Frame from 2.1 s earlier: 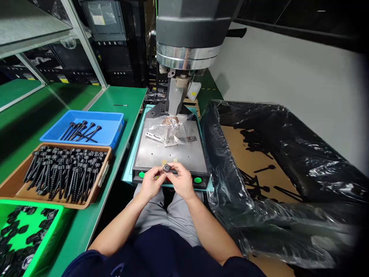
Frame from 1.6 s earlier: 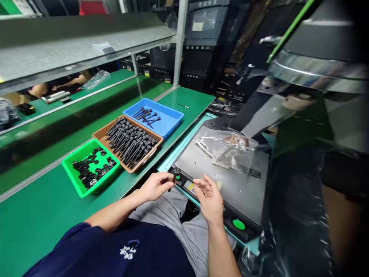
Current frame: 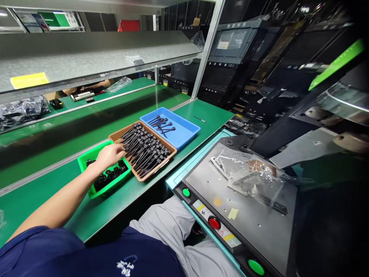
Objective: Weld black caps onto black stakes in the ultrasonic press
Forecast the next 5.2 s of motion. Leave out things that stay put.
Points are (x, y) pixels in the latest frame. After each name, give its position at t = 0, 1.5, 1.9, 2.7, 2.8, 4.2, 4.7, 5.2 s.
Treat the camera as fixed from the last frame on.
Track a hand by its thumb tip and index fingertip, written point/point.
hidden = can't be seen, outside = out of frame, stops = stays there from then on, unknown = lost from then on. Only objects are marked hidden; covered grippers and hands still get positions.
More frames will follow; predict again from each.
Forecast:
black plastic stake: hidden outside outside (240, 227) (239, 224) (228, 235) (218, 209) (263, 180)
round black cap: hidden hidden (188, 173) (242, 209) (242, 210) (237, 217) (249, 200) (261, 183)
clear plastic film: (249, 174) (249, 174) (249, 174) (249, 174) (249, 174) (242, 167) (246, 171) (246, 169)

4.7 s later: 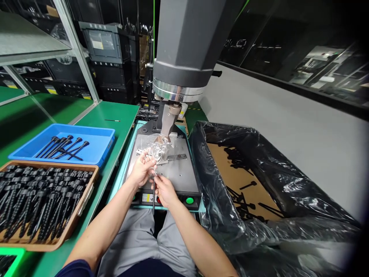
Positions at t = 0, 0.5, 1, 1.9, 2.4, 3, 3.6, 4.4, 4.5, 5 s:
black plastic stake: (154, 194) (165, 152) (168, 142) (164, 143) (164, 143) (164, 143) (164, 143) (164, 143) (164, 143) hidden
round black cap: (166, 170) (166, 154) (166, 140) (164, 139) (164, 139) (164, 139) (164, 139) (164, 139) (164, 139) hidden
left hand: (156, 162)/(151, 150) (154, 159)/(148, 145) (153, 155)/(147, 142) (149, 159)/(141, 146) (149, 161)/(138, 146) (148, 162)/(141, 150) (142, 163)/(136, 154) (130, 195)/(125, 180) stops
right hand: (155, 175)/(153, 175) (164, 152)/(165, 146) (162, 141)/(165, 137) (184, 147)/(177, 146) (182, 152)/(184, 150) (180, 155)/(182, 154) (183, 156)/(183, 155) (191, 199)/(199, 187) stops

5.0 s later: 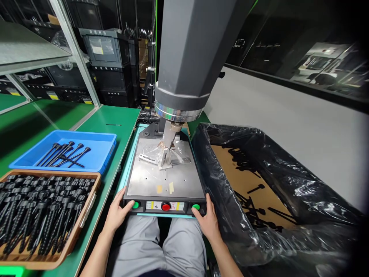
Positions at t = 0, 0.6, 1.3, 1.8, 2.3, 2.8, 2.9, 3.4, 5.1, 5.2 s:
black plastic stake: hidden hidden hidden (170, 148) (177, 158) (174, 220) (176, 214) (173, 205) outside hidden
round black cap: hidden hidden hidden (169, 144) (175, 155) (176, 202) (179, 203) (173, 201) hidden hidden
left hand: (132, 201)/(128, 187) (151, 170)/(145, 163) (158, 172)/(151, 156) (160, 170)/(149, 152) (160, 173)/(149, 154) (151, 183)/(144, 173) (145, 186)/(138, 178) (171, 212)/(169, 203) outside outside
right hand: (195, 206)/(207, 193) (203, 203)/(206, 195) (152, 171)/(150, 163) (167, 147)/(169, 141) (174, 157)/(175, 152) (175, 201)/(173, 194) (175, 206)/(176, 197) (167, 205)/(173, 198) unknown

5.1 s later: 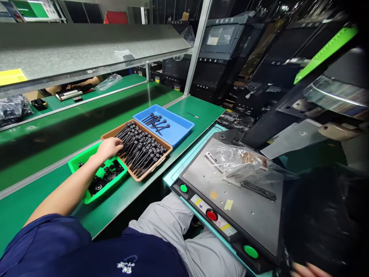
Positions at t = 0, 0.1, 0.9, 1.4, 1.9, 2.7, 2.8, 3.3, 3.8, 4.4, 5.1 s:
black plastic stake: hidden hidden hidden hidden outside (257, 212) (251, 212) (239, 210) (236, 213) (236, 213) (235, 216)
round black cap: hidden hidden hidden (125, 152) (196, 159) (249, 196) (247, 195) (238, 197) (236, 199) (236, 200) (234, 203)
left hand: (123, 145)/(122, 144) (112, 146)/(112, 147) unknown

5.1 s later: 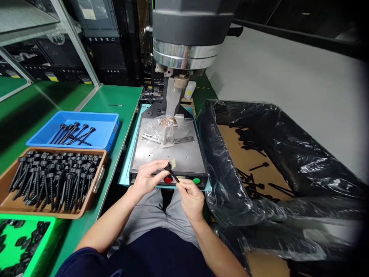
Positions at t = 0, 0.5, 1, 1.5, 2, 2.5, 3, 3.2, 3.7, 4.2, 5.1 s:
black plastic stake: (174, 175) (171, 178) (171, 179) (171, 176) (180, 186) (159, 185) (174, 134) (177, 128) (172, 122) (171, 124) (169, 125)
round black cap: (168, 167) (168, 172) (168, 174) (169, 171) (176, 170) (174, 150) (173, 130) (175, 125) (170, 120) stops
clear plastic film: (161, 129) (161, 129) (161, 129) (161, 129) (161, 129) (161, 133) (160, 134) (161, 135) (158, 133) (158, 136) (155, 132)
left hand: (166, 174)/(170, 166) (167, 173)/(168, 172) (165, 176)/(167, 174) (167, 176)/(170, 169) (152, 153)/(144, 147) (160, 148)/(157, 142) (159, 147)/(151, 135) (159, 146)/(151, 133) (156, 143)/(148, 131) (153, 144)/(146, 133) (151, 147)/(148, 141)
right hand: (178, 185)/(179, 185) (173, 184)/(169, 178) (174, 185)/(169, 177) (172, 180)/(168, 172) (177, 170)/(175, 167) (151, 167)/(149, 168) (171, 134)/(172, 127) (172, 128)/(174, 121) (171, 120)/(171, 116) (176, 127)/(178, 122) (188, 140)/(190, 137)

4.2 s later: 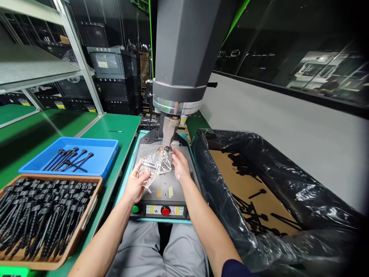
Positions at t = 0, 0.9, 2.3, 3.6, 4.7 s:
left hand: (151, 172)/(144, 160) (149, 174)/(145, 168) (144, 170)/(127, 158) (135, 172)/(124, 163) (132, 207)/(128, 194)
right hand: (173, 154)/(174, 149) (184, 167)/(186, 164) (181, 162)/(185, 155) (182, 168)/(185, 162) (196, 209)/(203, 195)

